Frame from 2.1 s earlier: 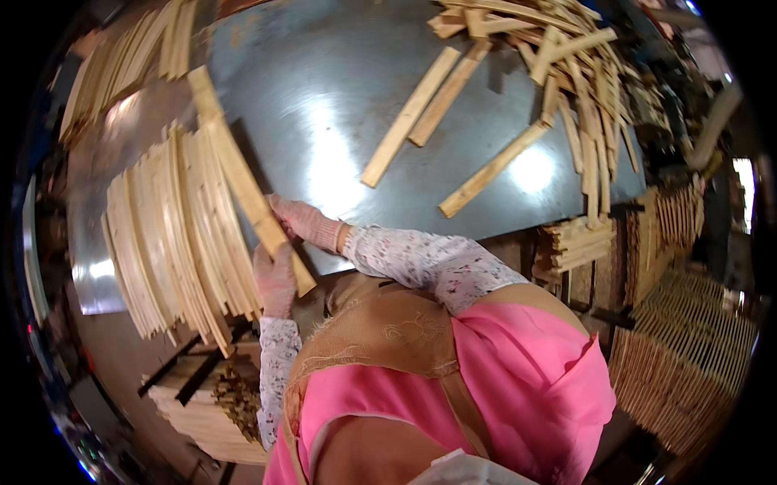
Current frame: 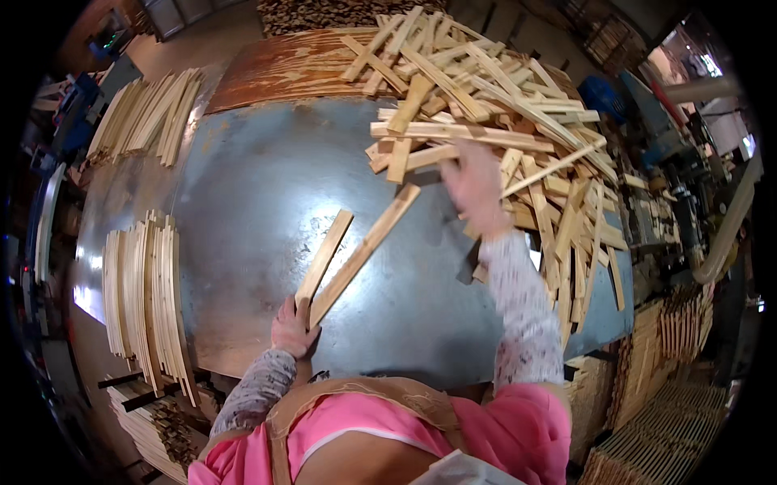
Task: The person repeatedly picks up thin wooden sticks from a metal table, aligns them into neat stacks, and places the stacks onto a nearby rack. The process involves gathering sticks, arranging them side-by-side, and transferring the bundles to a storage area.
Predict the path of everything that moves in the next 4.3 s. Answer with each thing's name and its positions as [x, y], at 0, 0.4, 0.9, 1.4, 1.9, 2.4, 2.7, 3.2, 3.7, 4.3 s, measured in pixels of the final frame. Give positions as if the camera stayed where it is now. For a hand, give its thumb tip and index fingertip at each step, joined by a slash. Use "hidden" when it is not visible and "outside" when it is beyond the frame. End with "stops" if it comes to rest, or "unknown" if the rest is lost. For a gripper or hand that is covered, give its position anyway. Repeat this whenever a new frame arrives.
pale wooden slat: [324, 257] [268, 287] [172, 324] hidden hidden hidden hidden hidden hidden hidden
tan wooden slat: [364, 252] [339, 286] [339, 286] [352, 284] [206, 312] hidden hidden hidden hidden hidden
pale wooden slat: [443, 80] [408, 93] [246, 237] [147, 312] hidden hidden hidden hidden hidden hidden
pale wooden slat: [480, 135] [480, 135] [480, 135] [480, 135] [480, 135] [480, 135] [394, 216] [357, 236] [298, 281] [273, 276]
pale wooden slat: hidden hidden hidden hidden hidden [480, 194] [480, 194] [470, 199] [301, 297] [279, 277]
long wooden slat: hidden hidden hidden hidden hidden hidden hidden hidden [321, 303] [312, 285]
pale wooden slat: hidden hidden hidden hidden hidden [524, 174] [524, 174] [524, 174] [524, 174] [356, 206]
left hand: [318, 329]/[303, 299] [270, 355]/[252, 328] [206, 307]/[189, 298] [156, 337]/[139, 328] [159, 341]/[138, 326] [185, 312]/[167, 294] [322, 279]/[315, 246] [334, 290]/[329, 275] [291, 351]/[289, 315] [289, 361]/[267, 327]
right hand: [442, 185]/[451, 164] [427, 154]/[440, 140] [310, 319]/[316, 293] [334, 296]/[317, 277] [190, 317]/[198, 307] [402, 229]/[398, 242] [374, 237]/[376, 237] [461, 194]/[464, 200] [312, 341]/[316, 332] [404, 249]/[411, 214]

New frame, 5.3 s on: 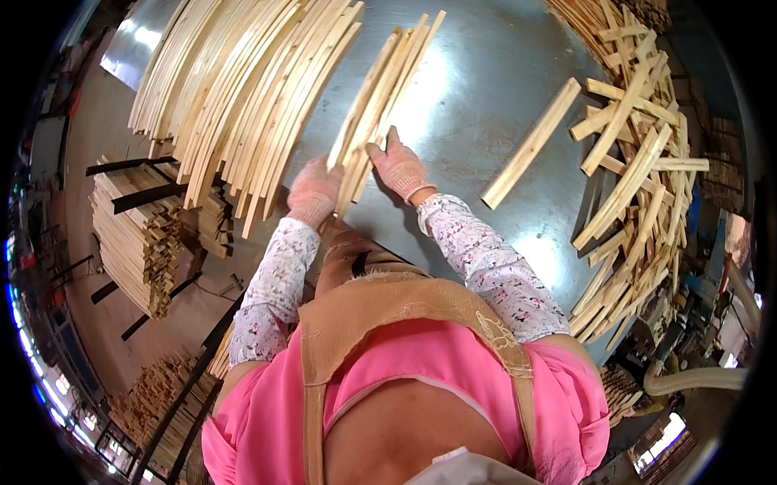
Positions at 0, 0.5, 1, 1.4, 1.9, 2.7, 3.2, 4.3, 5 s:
long wooden slat: [388, 112] [328, 113] hidden hidden hidden hidden hidden hidden hidden
pale wooden slat: [401, 95] [330, 102] [333, 93] hidden hidden hidden hidden hidden hidden
pale wooden slat: [532, 142] [532, 142] [532, 142] [534, 137] [328, 106] hidden hidden hidden hidden
pale wooden slat: hidden hidden hidden [634, 182] [634, 182] [646, 156] [650, 154] [372, 93] hidden
pale wooden slat: hidden hidden hidden hidden [638, 107] [638, 107] [592, 97] [361, 86] hidden
knotty yellow wooden slat: hidden hidden hidden hidden [612, 187] [612, 187] [612, 187] [612, 187] [510, 146]
left hand: [340, 167]/[322, 156] [231, 144]/[216, 127] [299, 129]/[296, 87] [244, 130]/[229, 105] [239, 133]/[225, 104] [602, 134]/[614, 112] [570, 115]/[564, 106] [335, 177]/[309, 138] [531, 182]/[524, 184]
right hand: [368, 147]/[397, 127] [319, 134]/[351, 126] [399, 146]/[393, 118] [512, 152]/[538, 138] [303, 189]/[324, 153] [596, 215]/[619, 213] [597, 193]/[608, 194] [388, 174]/[390, 160] [602, 173]/[608, 171]

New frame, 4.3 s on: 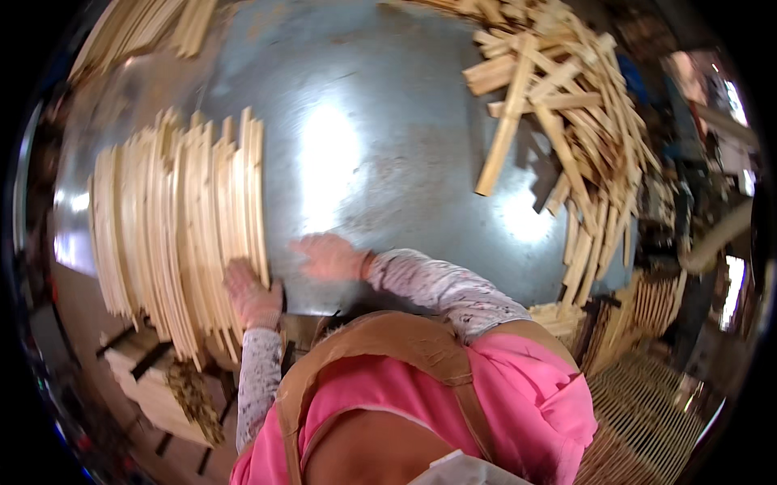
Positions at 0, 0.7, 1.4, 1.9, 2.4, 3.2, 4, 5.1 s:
knotty yellow wooden slat: [506, 115] [435, 145] [410, 146] [348, 186] [321, 196] hidden hidden hidden
pinkish wooden slat: [546, 104] [546, 104] [479, 167] [422, 197] [386, 198] hidden hidden hidden
tan wooden slat: [567, 164] [567, 164] [487, 146] [429, 170] [389, 161] [212, 293] hidden hidden
left hand: [275, 278]/[238, 258] [445, 183]/[441, 186] [406, 184]/[406, 186] [347, 235]/[348, 230] [316, 256]/[319, 246] [243, 270]/[233, 250] [248, 334]/[236, 331] [251, 250]/[244, 245]
right hand: [313, 255]/[309, 240] [514, 125]/[520, 119] [463, 206]/[455, 197] [413, 275]/[421, 261] [378, 207]/[401, 175] [266, 255]/[262, 230] [240, 179]/[237, 153] [257, 208]/[254, 184]

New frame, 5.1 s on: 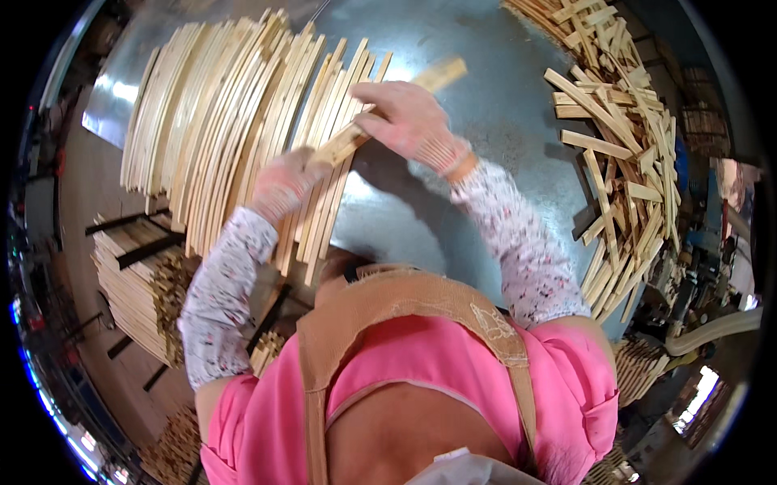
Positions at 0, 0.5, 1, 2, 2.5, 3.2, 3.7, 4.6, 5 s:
rough wooden slat: [370, 125] [478, 139] [578, 378] hidden hidden hidden hidden hidden hidden
pale wooden slat: hidden [581, 178] [581, 178] [546, 139] [496, 165] [365, 147] [394, 147] [546, 215] [556, 382]
knotty wooden slat: hidden hidden hidden hidden [601, 179] [516, 200] [542, 209] [542, 209] [559, 257]
left hand: [330, 164]/[316, 159] [460, 181]/[463, 178] [527, 310]/[521, 299] [558, 197]/[566, 176] [466, 219]/[460, 195] [361, 245]/[342, 221] [403, 243]/[377, 217] [440, 188]/[442, 167] [538, 235]/[546, 232]
right hand: [364, 122]/[366, 101] [446, 222]/[466, 194] [555, 367]/[551, 374] [506, 335]/[500, 337] [593, 170]/[584, 171] [479, 222]/[480, 230] [443, 206]/[447, 195] [535, 266]/[536, 259] [549, 380]/[547, 380]

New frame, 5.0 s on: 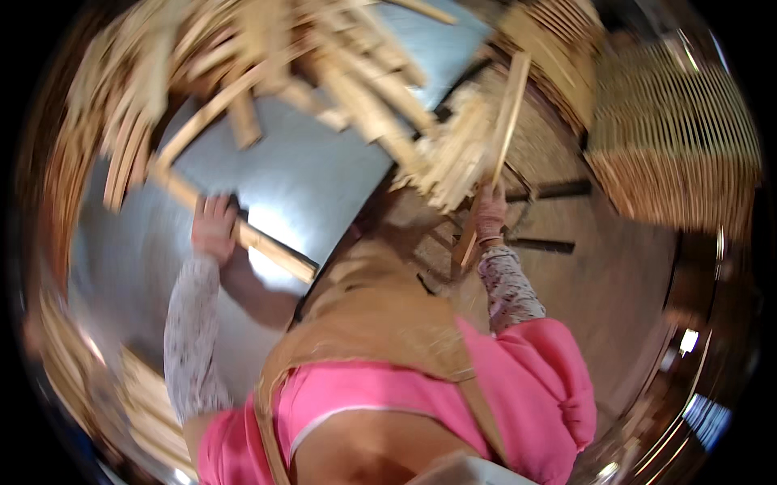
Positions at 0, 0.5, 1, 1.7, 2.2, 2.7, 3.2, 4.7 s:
pale wooden slat: [498, 152] [461, 187] [467, 183] hidden hidden hidden hidden hidden
knotty wooden slat: [233, 226] [484, 122] [487, 187] [475, 176] hidden hidden hidden hidden
pale wooden slat: hidden hidden hidden [281, 43] [245, 16] [169, 286] [173, 394] hidden
left hand: [231, 226]/[229, 214] [446, 157]/[436, 138] [475, 188]/[466, 169] [371, 151]/[363, 122] [264, 98]/[218, 90] [225, 319]/[221, 324] [201, 353]/[186, 351] [194, 388]/[180, 397]
right hand: [479, 179]/[483, 173] [457, 199]/[460, 196] [463, 198]/[474, 196] [479, 177]/[483, 175] [295, 55]/[294, 59] [201, 219]/[197, 206] [215, 170]/[220, 153] [240, 231]/[215, 218]

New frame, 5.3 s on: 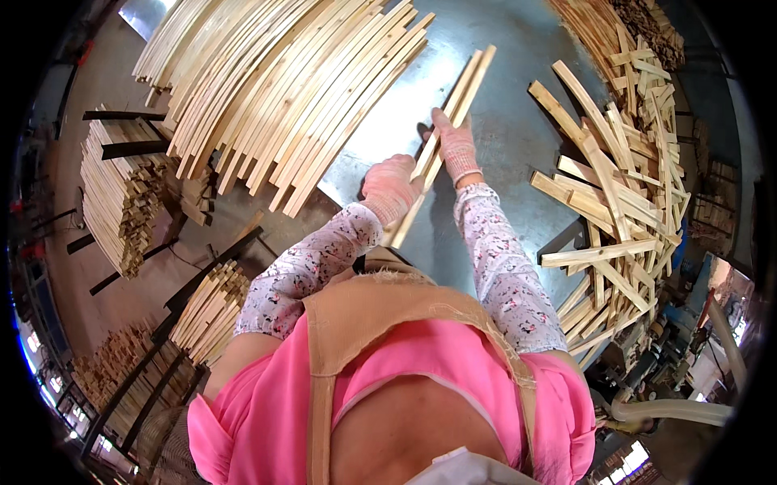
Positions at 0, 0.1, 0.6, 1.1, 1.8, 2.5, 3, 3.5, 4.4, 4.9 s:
tan wooden slat: [439, 133] [434, 123] [389, 118] hidden hidden hidden hidden hidden hidden hidden
pale wooden slat: [447, 143] [437, 141] [456, 151] [480, 101] [472, 387] hidden hidden hidden hidden hidden
pale wooden slat: hidden hidden hidden hidden hidden [607, 223] [497, 148] [454, 114] [439, 123] [415, 115]
tan wooden slat: hidden hidden hidden hidden hidden hidden [529, 127] [493, 116] [444, 130] [424, 117]
pale wooden slat: hidden hidden hidden hidden hidden hidden [484, 197] [459, 173] [443, 140] [435, 116]
left hand: [421, 183]/[408, 174] [408, 182]/[400, 165] [351, 198]/[349, 167] [438, 186]/[451, 158] [592, 242]/[622, 225] [553, 253]/[565, 225] [483, 174]/[477, 174] [433, 175]/[426, 159] [395, 209]/[382, 172] [380, 172]/[404, 181]
right hand: [440, 114]/[454, 113] [426, 122]/[448, 113] [456, 128]/[471, 136] [444, 145]/[427, 146] [476, 383]/[472, 385] [488, 351]/[480, 350] [464, 238]/[455, 228] [438, 195]/[446, 190] [441, 149]/[446, 145] [552, 129]/[565, 112]

